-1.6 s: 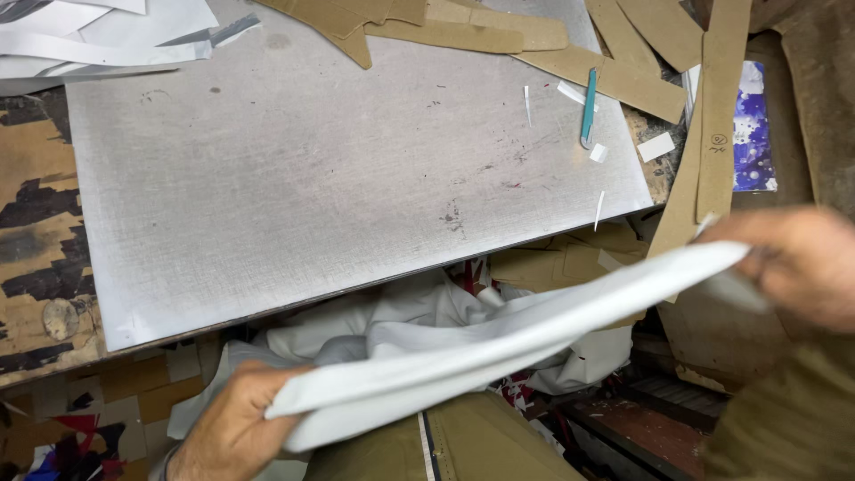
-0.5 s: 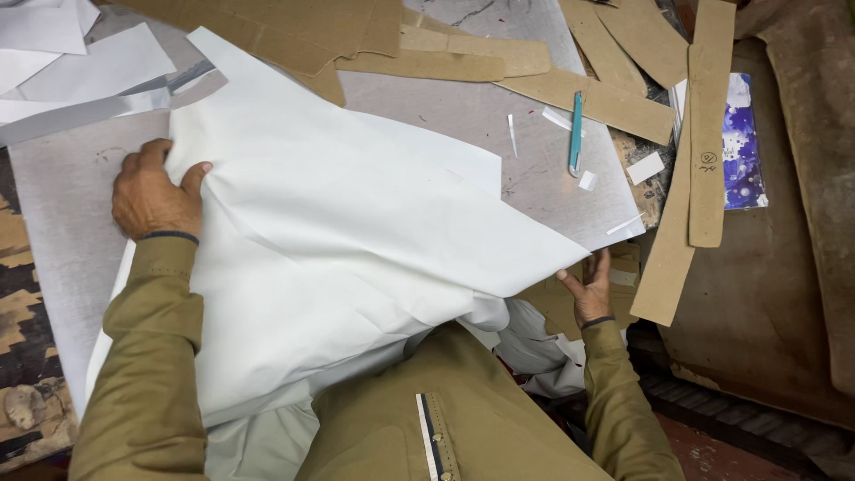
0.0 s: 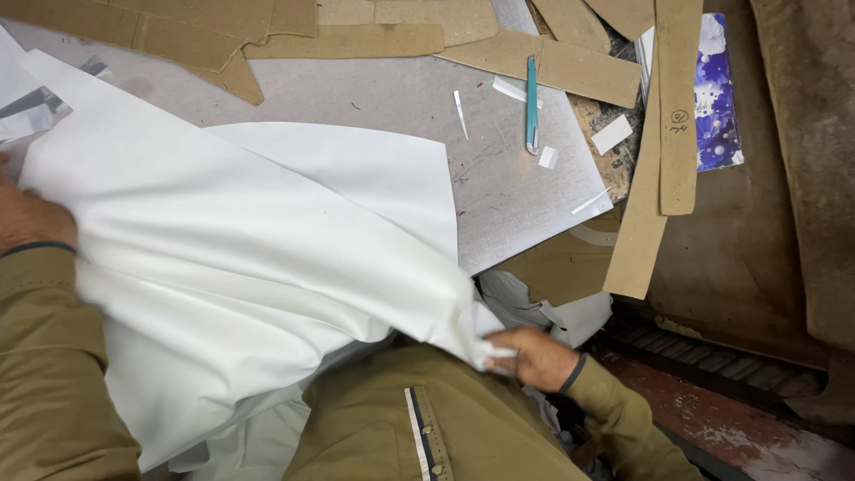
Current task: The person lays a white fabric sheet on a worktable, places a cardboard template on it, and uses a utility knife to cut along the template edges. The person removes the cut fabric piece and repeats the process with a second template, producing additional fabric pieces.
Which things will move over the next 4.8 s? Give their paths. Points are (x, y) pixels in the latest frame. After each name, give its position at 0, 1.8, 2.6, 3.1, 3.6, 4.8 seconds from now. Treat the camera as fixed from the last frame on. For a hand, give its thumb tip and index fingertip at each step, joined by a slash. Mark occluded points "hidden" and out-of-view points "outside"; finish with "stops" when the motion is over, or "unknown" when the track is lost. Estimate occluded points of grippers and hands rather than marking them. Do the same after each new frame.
white fabric sheet: (254, 254) (296, 299) (263, 204) (270, 264) (249, 274) (273, 261)
left hand: (39, 184)/(29, 161) outside unknown
right hand: (489, 359)/(476, 347) (702, 285)/(719, 263) (597, 101)/(621, 81) (498, 164)/(515, 151) (487, 214)/(499, 200) (458, 147)/(480, 131)

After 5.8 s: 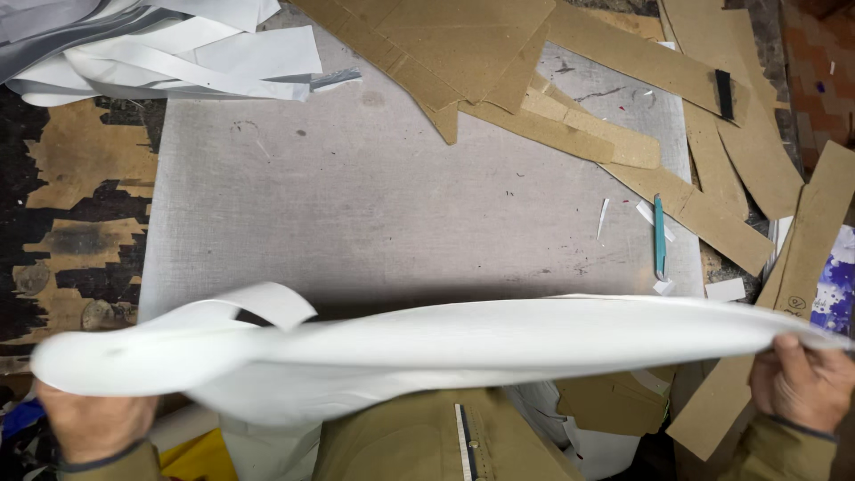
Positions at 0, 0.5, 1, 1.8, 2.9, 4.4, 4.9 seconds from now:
white fabric sheet: (414, 347) (430, 252) (426, 230) (419, 249) (431, 227) (424, 260) (424, 260)
long straight cardboard template: (681, 203) (681, 203) (681, 203) (681, 203) hidden (823, 99) (549, 208)
cardboard template with black tape: (641, 60) (641, 60) (641, 60) (641, 60) (635, 35) (631, 27) (631, 27)
left hand: (142, 336)/(134, 328) (221, 163)/(214, 167) (229, 210)/(221, 212) (236, 214)/(225, 187) (336, 271)/(274, 221) (337, 262)/(267, 211) (281, 277)/(207, 206)
right hand: (780, 327)/(781, 321) (627, 190)/(636, 187) (637, 199)/(646, 200) (601, 185)/(620, 175) (652, 105)/(683, 39) (777, 157)/(778, 144) (572, 197)/(566, 189)

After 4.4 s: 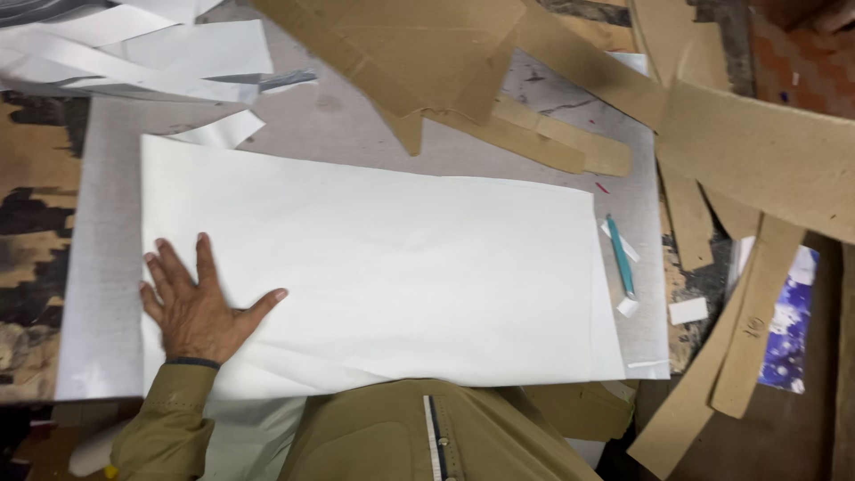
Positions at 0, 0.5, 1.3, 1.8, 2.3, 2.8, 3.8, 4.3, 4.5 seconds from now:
long straight cardboard template: (761, 154) (504, 244) (373, 247) (378, 247) (378, 245) (365, 250) (383, 233) stops
teal utility knife: (620, 257) (620, 257) (620, 257) (620, 257) (620, 257) (620, 257) (620, 257) (620, 257) (599, 252)
small white scrap strip: (623, 242) (623, 242) (623, 242) (623, 242) (623, 242) (623, 242) (623, 242) (623, 242) (561, 240)
left hand: (277, 298)/(195, 242) (210, 321)/(115, 243) (185, 293)/(176, 257) (120, 291)/(101, 252) (158, 281)/(161, 243) (147, 291)/(144, 276) (141, 266)/(132, 235) (179, 259)/(125, 245) (221, 249)/(127, 223)
right hand: (718, 202)/(719, 188) (526, 231)/(520, 221) (551, 272)/(581, 249) (543, 276)/(550, 257) (566, 272)/(570, 254) (563, 268)/(571, 247) (557, 264)/(562, 245) (554, 255)/(555, 241) (606, 263)/(615, 252)

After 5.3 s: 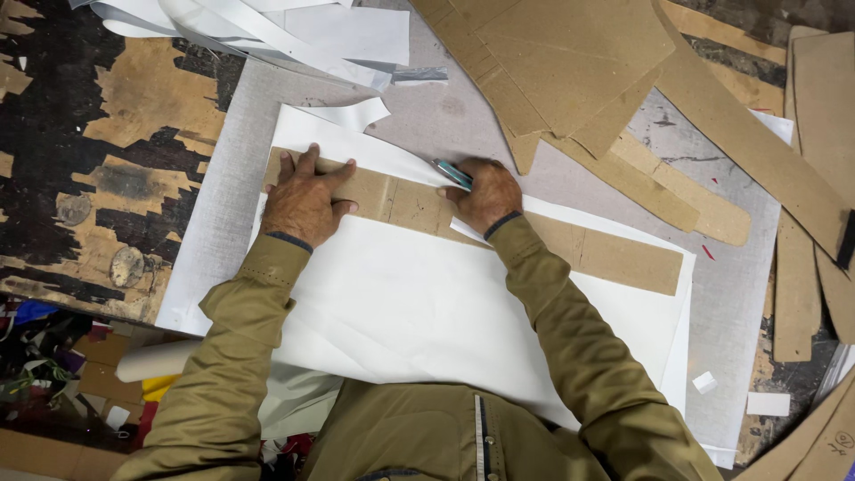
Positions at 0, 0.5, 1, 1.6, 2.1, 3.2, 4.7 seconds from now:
white fabric sheet: (448, 294) (442, 293) (438, 310) stops
long straight cardboard template: (468, 220) (466, 227) (471, 228) (478, 237) (442, 239) (466, 237) (454, 247)
teal utility knife: (454, 174) (441, 238) (614, 289) (622, 299) (677, 314) (266, 168) (740, 300)
small white scrap strip: (468, 231) (471, 246) (476, 262) stops
left hand: (357, 213)/(354, 165) (355, 222)/(354, 171) (301, 227)/(300, 178) (306, 227)/(305, 183) (274, 227)/(260, 203) (333, 236)/(272, 191) (481, 285)/(493, 257)
right hand: (440, 190)/(456, 167) (446, 218)/(441, 204) (591, 289)/(611, 252) (589, 290)/(610, 257) (643, 310)/(682, 286) (301, 178)/(278, 165) (756, 315)/(743, 301)

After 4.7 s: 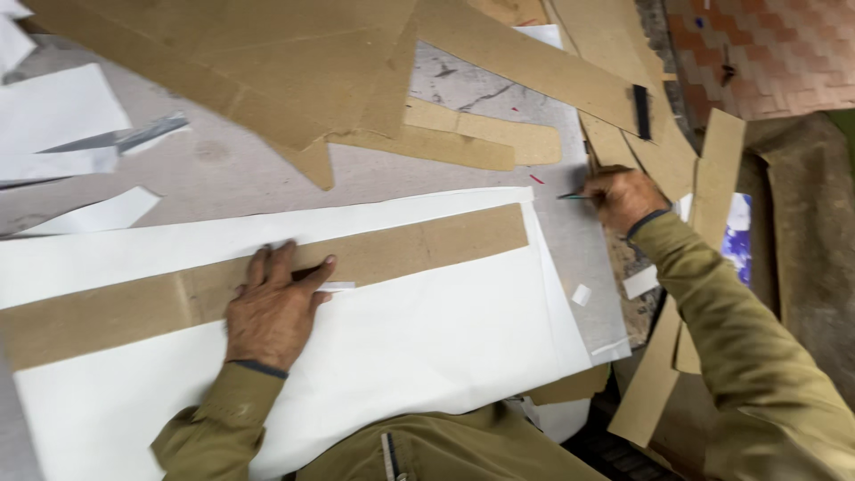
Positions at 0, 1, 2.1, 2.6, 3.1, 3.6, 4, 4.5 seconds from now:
white fabric sheet: (334, 334) (334, 334) (323, 346) (323, 343) (321, 351) (318, 345) (329, 341) (329, 341)
long straight cardboard template: (287, 274) (304, 268) (304, 276) (310, 273) (315, 279) (308, 278) (311, 267) (299, 282)
teal utility knife: (577, 196) (405, 254) (424, 277) (428, 277) (435, 279) (431, 276) (441, 278) (492, 256)
left hand: (333, 298)/(336, 263) (223, 317)/(216, 251) (149, 331)/(142, 292) (161, 328)/(148, 286) (157, 324)/(148, 295) (155, 322)/(144, 278) (133, 358)/(116, 279) (95, 369)/(60, 331)
right hand: (599, 201)/(585, 193) (392, 278)/(383, 218) (406, 286)/(406, 234) (410, 286)/(412, 236) (414, 287)/(420, 240) (412, 284)/(415, 236) (430, 292)/(416, 242) (473, 271)/(487, 228)

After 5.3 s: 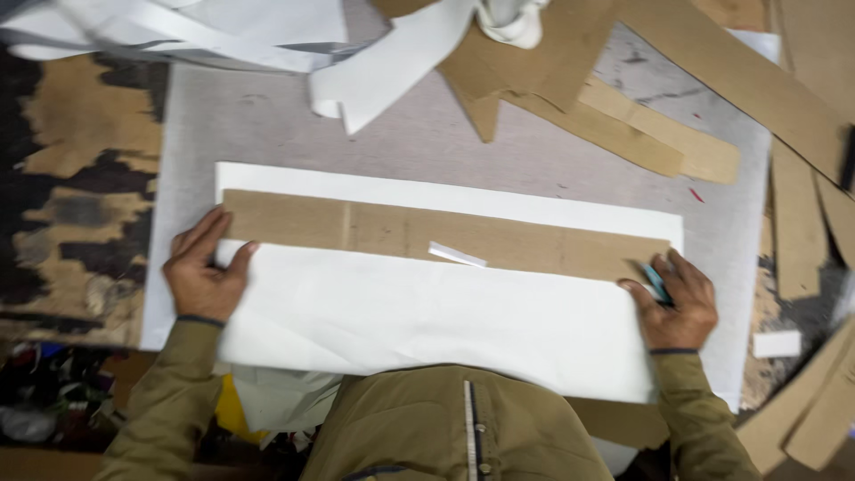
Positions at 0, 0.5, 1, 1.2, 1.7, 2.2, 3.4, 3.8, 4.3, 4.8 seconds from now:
long straight cardboard template: (441, 237) (454, 223) (450, 236) (450, 232) (453, 230) (419, 243) (435, 301) (455, 302) (453, 249) (463, 240)
teal utility knife: (655, 282) (653, 267) (429, 193) (253, 189) (346, 198) (497, 220) (652, 28) (614, 341) (682, 293) (695, 294)
narrow white fabric strip: hidden hidden hidden hidden hidden hidden (574, 26) (590, 65) stops
left hand: (253, 249)/(228, 219) (248, 236)/(221, 204) (328, 232)/(254, 199) (349, 249)/(261, 210) (365, 247)/(262, 214) (470, 270)/(474, 234) (439, 310)/(448, 282) (346, 319)/(337, 262) (330, 277)/(294, 235) (320, 249)/(278, 211)
right hand: (622, 287)/(657, 262) (624, 281)/(653, 256) (443, 209)/(431, 193) (282, 193)/(261, 183) (377, 213)/(354, 197) (529, 234)/(515, 217) (615, 22)/(608, 34) (599, 353)/(603, 311) (641, 299)/(695, 271) (652, 297)/(702, 271)

